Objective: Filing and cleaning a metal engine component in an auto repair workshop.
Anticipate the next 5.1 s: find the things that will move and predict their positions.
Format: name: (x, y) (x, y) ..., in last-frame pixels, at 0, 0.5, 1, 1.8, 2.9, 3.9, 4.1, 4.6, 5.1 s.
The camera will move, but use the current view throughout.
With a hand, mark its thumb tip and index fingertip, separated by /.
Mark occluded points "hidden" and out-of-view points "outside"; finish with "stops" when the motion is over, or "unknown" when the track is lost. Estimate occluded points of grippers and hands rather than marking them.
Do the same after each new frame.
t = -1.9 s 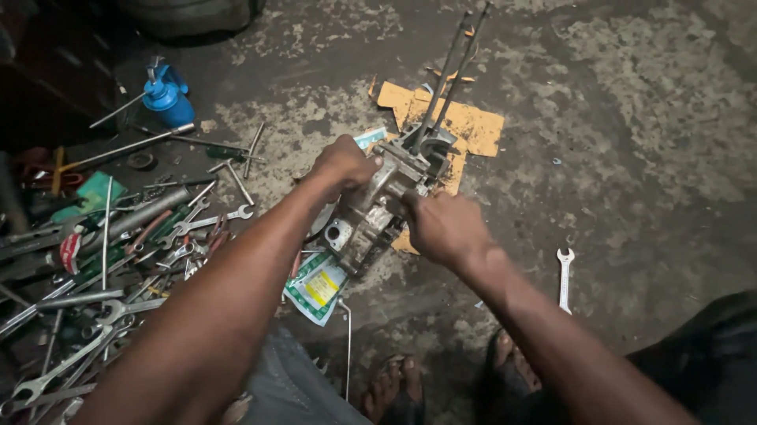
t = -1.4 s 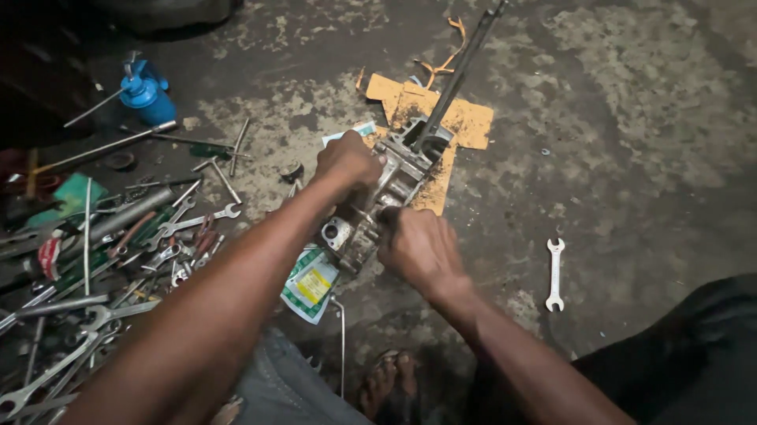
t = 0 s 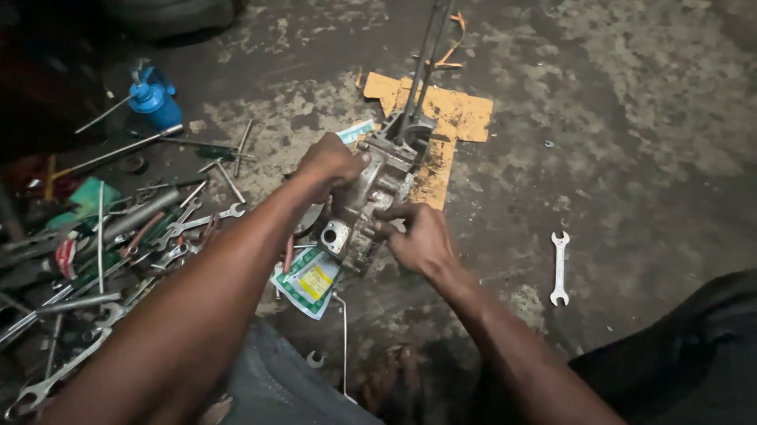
flat steel hacksaw blade: (399, 213) (403, 194) (394, 205) hidden (404, 212) (387, 209) (390, 207) (384, 202) (379, 236)
right hand: (380, 226)/(377, 213) (401, 209)/(386, 201) (390, 223)/(381, 205) (389, 221)/(410, 230) (385, 208)/(386, 236) (382, 207)/(379, 227) (390, 205)/(388, 214) (385, 204)/(393, 195) (372, 234)/(371, 210)

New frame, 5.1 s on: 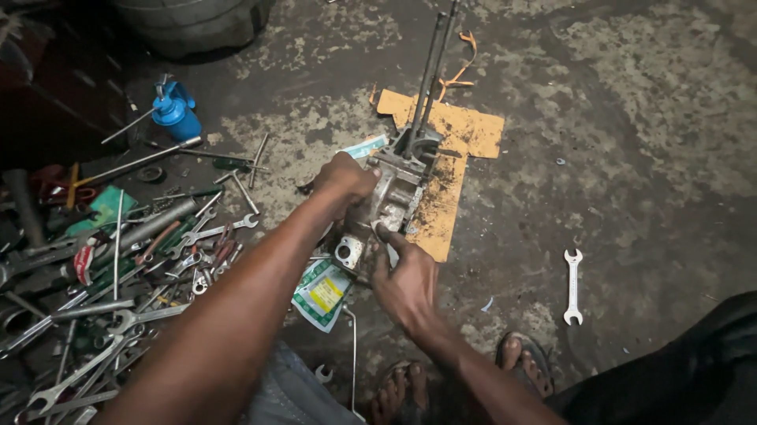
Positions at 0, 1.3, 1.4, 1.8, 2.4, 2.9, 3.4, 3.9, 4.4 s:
metal engine crankcase with long studs: (384, 207) (375, 218) (376, 220) (373, 216) (381, 213) (381, 212) (375, 218) stops
flat steel hacksaw blade: (390, 250) (424, 190) (415, 194) (424, 149) (407, 164) (409, 155) (401, 171) (388, 185) (390, 166)
left hand: (382, 175)/(352, 178) (361, 166)/(345, 188) (361, 163)/(342, 183) (357, 151)/(344, 193) (364, 155)/(351, 191) (365, 158)/(354, 191) (363, 160)/(357, 185) (364, 161)/(358, 186) (365, 162)/(367, 177)
right hand: (383, 248)/(382, 225) (428, 203)/(436, 174) (418, 204)/(420, 182) (419, 142)/(420, 137) (401, 166)/(408, 157) (397, 161)/(398, 153) (390, 174)/(391, 169) (377, 192)/(381, 180) (378, 166)/(383, 156)

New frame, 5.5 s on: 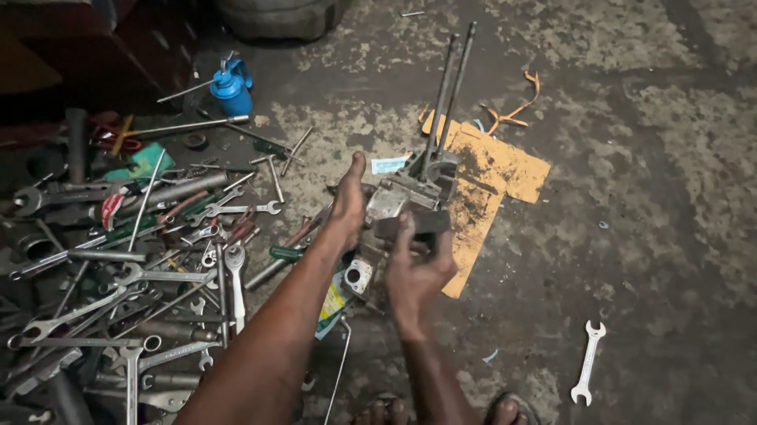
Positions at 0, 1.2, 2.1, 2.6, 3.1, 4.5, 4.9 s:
flat steel hacksaw blade: (414, 223) (419, 220) (406, 209) (419, 214) (415, 208) (418, 240) (404, 253)
left hand: (357, 155)/(363, 167) (346, 155)/(356, 166) (352, 154)/(375, 186) (351, 150)/(371, 190) (354, 151)/(370, 193) (353, 152)/(359, 180) (356, 154)/(372, 194)
right hand: (405, 218)/(418, 210) (394, 215)/(405, 220) (389, 210)/(399, 213) (391, 218)/(399, 219) (391, 214)/(396, 214) (403, 224)/(412, 220) (392, 232)/(398, 232)

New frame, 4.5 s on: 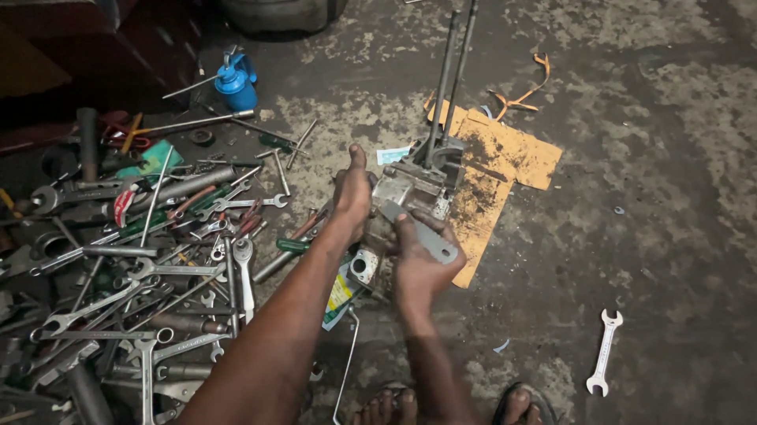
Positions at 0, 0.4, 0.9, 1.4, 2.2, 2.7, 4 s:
metal engine crankcase with long studs: (402, 207) (403, 210) (402, 209) (397, 210) (402, 225) stops
flat steel hacksaw blade: (419, 233) (405, 245) (407, 247) (439, 228) (485, 201) (474, 205) (465, 188)
left hand: (354, 145)/(362, 174) (357, 148)/(375, 187) (363, 152)/(373, 182) (358, 146)/(374, 167) (415, 159)/(380, 179) (419, 162)/(379, 177) (407, 155)/(384, 173)
right hand: (403, 216)/(413, 213) (392, 224)/(399, 225) (388, 222)/(402, 222) (423, 211)/(430, 206) (474, 192)/(474, 194) (460, 193)/(476, 201) (451, 188)/(457, 190)

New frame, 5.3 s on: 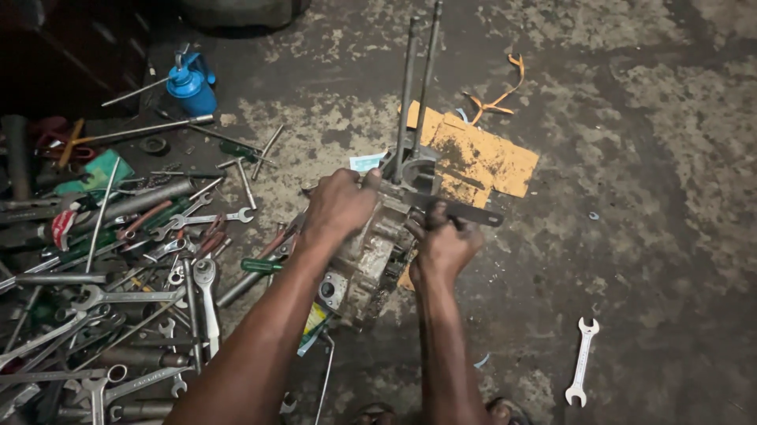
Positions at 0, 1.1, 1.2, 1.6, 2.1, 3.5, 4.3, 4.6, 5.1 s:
metal engine crankcase with long studs: (375, 243) (373, 243) (372, 244) (372, 250) (390, 247) (456, 206) (458, 208) (438, 206) (426, 207)
flat steel hacksaw blade: (453, 209) (443, 210) (446, 213) (469, 214) (527, 163) (546, 81) (549, 89) (499, 197) (470, 150)
left hand: (377, 172)/(359, 206) (373, 174)/(354, 192) (374, 174)/(355, 190) (373, 175)/(356, 201) (437, 110)/(432, 119) (275, 211)/(300, 159) (421, 233)/(417, 142) (434, 229)/(411, 129) (433, 225)/(399, 144)
right hand: (438, 205)/(437, 205) (435, 211)/(434, 208) (432, 214)/(430, 207) (450, 214)/(449, 208) (508, 159)/(512, 161) (555, 74)/(521, 92) (549, 89)/(544, 111) (478, 199)/(477, 197) (447, 153)/(450, 150)

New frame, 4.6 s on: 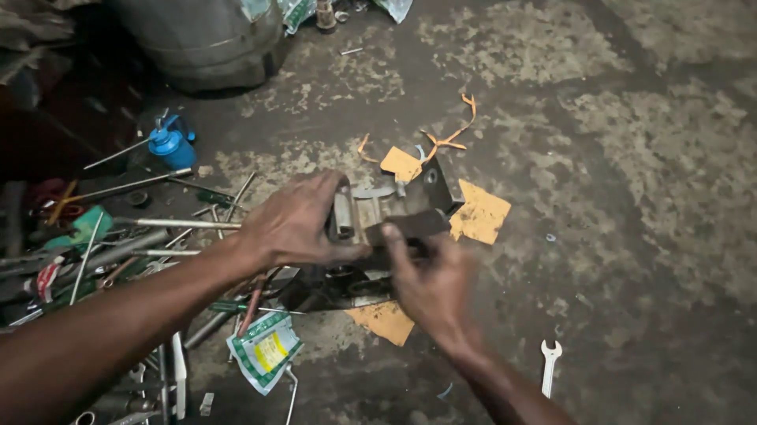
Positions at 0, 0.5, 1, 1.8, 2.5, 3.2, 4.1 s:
metal engine crankcase with long studs: (367, 238) (353, 241) (345, 240) (342, 242) (343, 248) stops
flat steel hacksaw blade: (408, 227) (387, 186) (372, 146) (361, 141) (369, 149) (367, 147) (362, 143)
left hand: (362, 260)/(338, 171) (355, 256)/(329, 185) (350, 256)/(329, 192) (356, 260)/(332, 186) (353, 264)/(334, 193) (347, 255)/(327, 196) (350, 256)/(328, 197)
right hand: (386, 229)/(393, 228) (363, 190)/(372, 187) (349, 173)/(352, 171) (342, 177)/(344, 172) (343, 187)/(349, 184) (338, 192)/(342, 187) (345, 179)/(357, 175)

